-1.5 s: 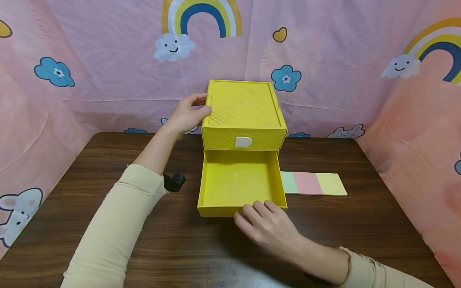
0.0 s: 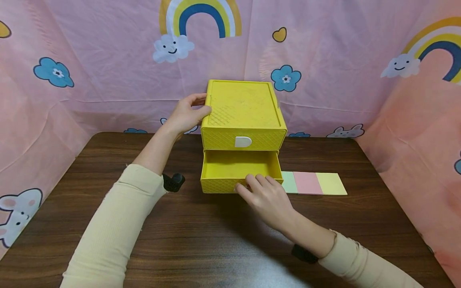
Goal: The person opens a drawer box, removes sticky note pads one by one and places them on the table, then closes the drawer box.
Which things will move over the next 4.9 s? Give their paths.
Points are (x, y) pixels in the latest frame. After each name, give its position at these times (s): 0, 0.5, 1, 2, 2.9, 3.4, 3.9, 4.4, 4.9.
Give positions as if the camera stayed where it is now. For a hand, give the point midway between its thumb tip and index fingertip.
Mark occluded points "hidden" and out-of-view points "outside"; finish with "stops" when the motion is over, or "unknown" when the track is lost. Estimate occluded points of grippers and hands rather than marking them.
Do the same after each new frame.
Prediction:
yellow plastic drawer: (241, 172) (241, 169) (241, 166) (240, 161) stops
right hand: (236, 185) (235, 179) (234, 171) (236, 159) (236, 156) (237, 156) (235, 158) (235, 172) (233, 177)

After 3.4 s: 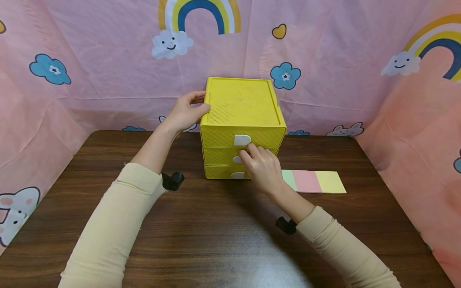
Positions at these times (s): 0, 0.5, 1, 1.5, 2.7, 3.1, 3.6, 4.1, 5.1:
yellow plastic drawer: (237, 173) (237, 173) (237, 173) (237, 173) (237, 173) (236, 174) (237, 175) (237, 177) (237, 182)
right hand: (236, 154) (235, 157) (234, 170) (232, 176) (231, 173) (231, 174) (229, 177) (230, 180) (232, 191)

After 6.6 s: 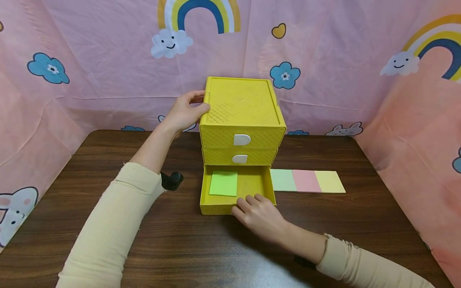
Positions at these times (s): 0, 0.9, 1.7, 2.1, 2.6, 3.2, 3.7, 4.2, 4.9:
yellow plastic drawer: (238, 190) (238, 195) (237, 199) stops
right hand: (233, 209) (234, 221) (234, 232) (234, 234) (235, 236) (234, 235) (229, 230) (225, 222) (219, 209)

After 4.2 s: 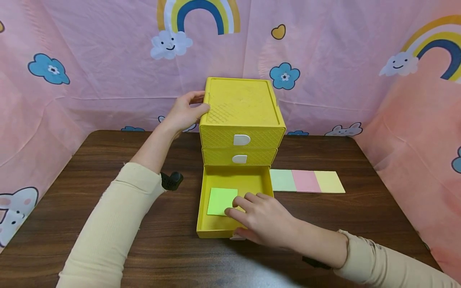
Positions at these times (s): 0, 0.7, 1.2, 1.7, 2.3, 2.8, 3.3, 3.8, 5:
right hand: (224, 222) (218, 209) (215, 202) (212, 199) (204, 202) (204, 204) (204, 204) (205, 205) (206, 201)

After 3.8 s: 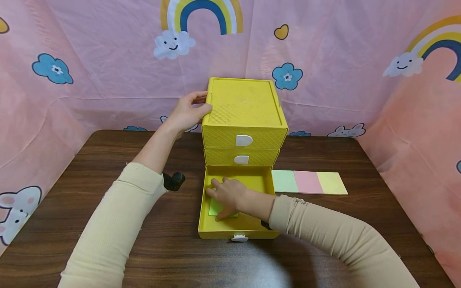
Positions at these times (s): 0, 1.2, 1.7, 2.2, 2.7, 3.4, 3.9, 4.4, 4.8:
bright green sticky note pad: (224, 202) (227, 198) (229, 195) (232, 195) (239, 193) (251, 191) (257, 188) (267, 186) (278, 184)
right hand: (207, 205) (208, 201) (210, 198) (215, 199) (223, 198) (234, 195) (240, 192) (251, 189) (262, 187)

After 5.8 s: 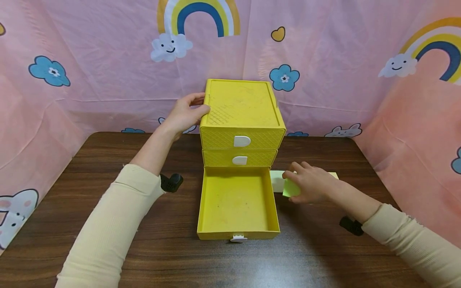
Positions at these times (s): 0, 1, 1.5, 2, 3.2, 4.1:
bright green sticky note pad: (295, 186) (317, 184) (327, 183) (335, 182) (352, 182) (352, 182)
right hand: (280, 188) (300, 180) (312, 178) (319, 176) (337, 173) (339, 174)

